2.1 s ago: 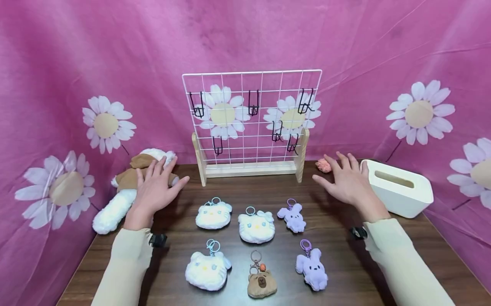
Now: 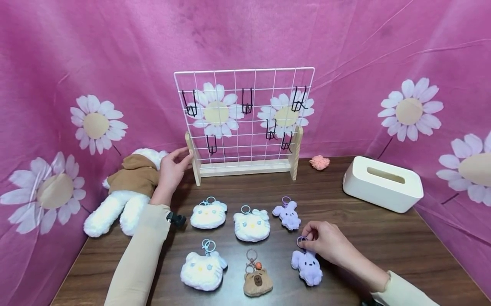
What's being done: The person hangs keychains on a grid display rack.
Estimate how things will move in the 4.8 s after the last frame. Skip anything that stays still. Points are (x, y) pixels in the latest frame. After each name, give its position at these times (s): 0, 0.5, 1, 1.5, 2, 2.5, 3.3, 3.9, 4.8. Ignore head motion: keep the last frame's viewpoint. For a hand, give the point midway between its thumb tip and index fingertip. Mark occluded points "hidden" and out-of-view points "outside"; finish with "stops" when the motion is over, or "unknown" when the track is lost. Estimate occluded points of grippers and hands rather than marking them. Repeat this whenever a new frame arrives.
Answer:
purple bunny keychain: (308, 268) (308, 267) (308, 267) (308, 260) (304, 252) (301, 239) (298, 218) (297, 199) (288, 174)
right hand: (307, 246) (311, 246) (309, 242) (308, 236) (310, 231) (312, 224) (312, 203) (312, 181) (302, 155)

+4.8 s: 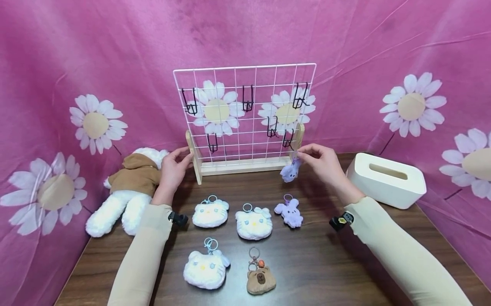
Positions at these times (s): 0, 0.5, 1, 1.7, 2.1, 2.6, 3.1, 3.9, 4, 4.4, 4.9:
purple bunny keychain: (290, 172) (289, 169) (284, 165) stops
right hand: (304, 153) (301, 149) (299, 147) (298, 144) (298, 145) (299, 145) (301, 148) (298, 170) (297, 173) (297, 180) (296, 187)

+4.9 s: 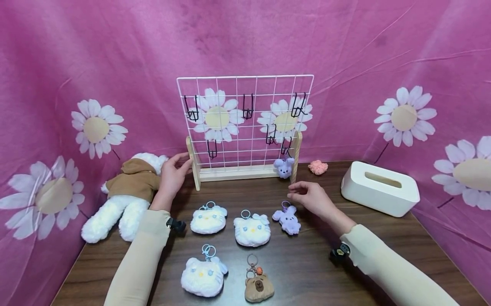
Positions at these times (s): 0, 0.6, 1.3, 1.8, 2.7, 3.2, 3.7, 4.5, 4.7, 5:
purple bunny keychain: (288, 221) (288, 221) (287, 222) (287, 222) (286, 223) (286, 221) (285, 214) (281, 205) (280, 202) (278, 196)
right hand: (294, 193) (291, 201) (289, 206) (290, 208) (290, 206) (290, 202) (289, 195) (287, 188) (287, 186) (286, 182)

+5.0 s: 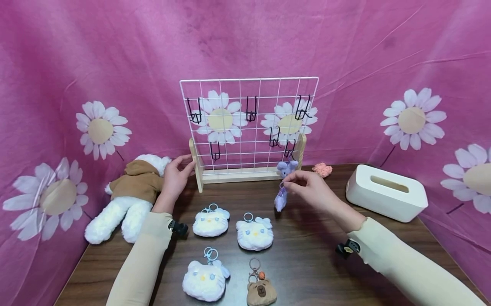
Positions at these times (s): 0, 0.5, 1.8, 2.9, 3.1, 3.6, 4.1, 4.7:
purple bunny keychain: (281, 199) (281, 190) (280, 168) (276, 167) (272, 165) (274, 163) (271, 159) (271, 159)
right hand: (289, 185) (290, 175) (290, 147) (286, 147) (286, 148) (285, 145) stops

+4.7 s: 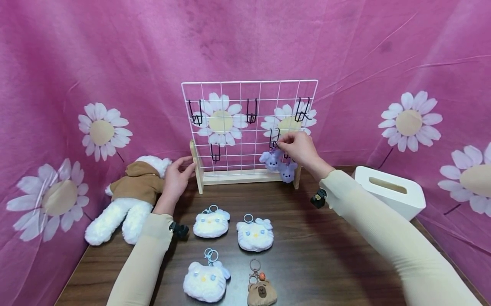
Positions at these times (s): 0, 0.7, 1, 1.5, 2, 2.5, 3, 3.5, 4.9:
right hand: (284, 143) (292, 153) (289, 171) (276, 213) (270, 234) (267, 247) (264, 258) (260, 267) (260, 273)

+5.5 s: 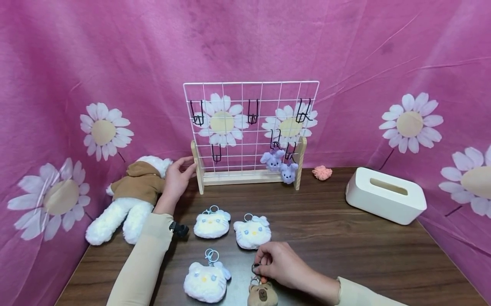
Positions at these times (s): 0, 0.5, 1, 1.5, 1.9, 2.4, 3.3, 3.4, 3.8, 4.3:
brown capybara keychain: (262, 294) (261, 292) (260, 288) (259, 280) (258, 274) (255, 262) (248, 247) (246, 244) (235, 235) (223, 215)
right hand: (260, 274) (259, 265) (259, 263) (258, 258) (258, 253) (258, 248) (252, 236) (250, 233) (237, 220) (225, 197)

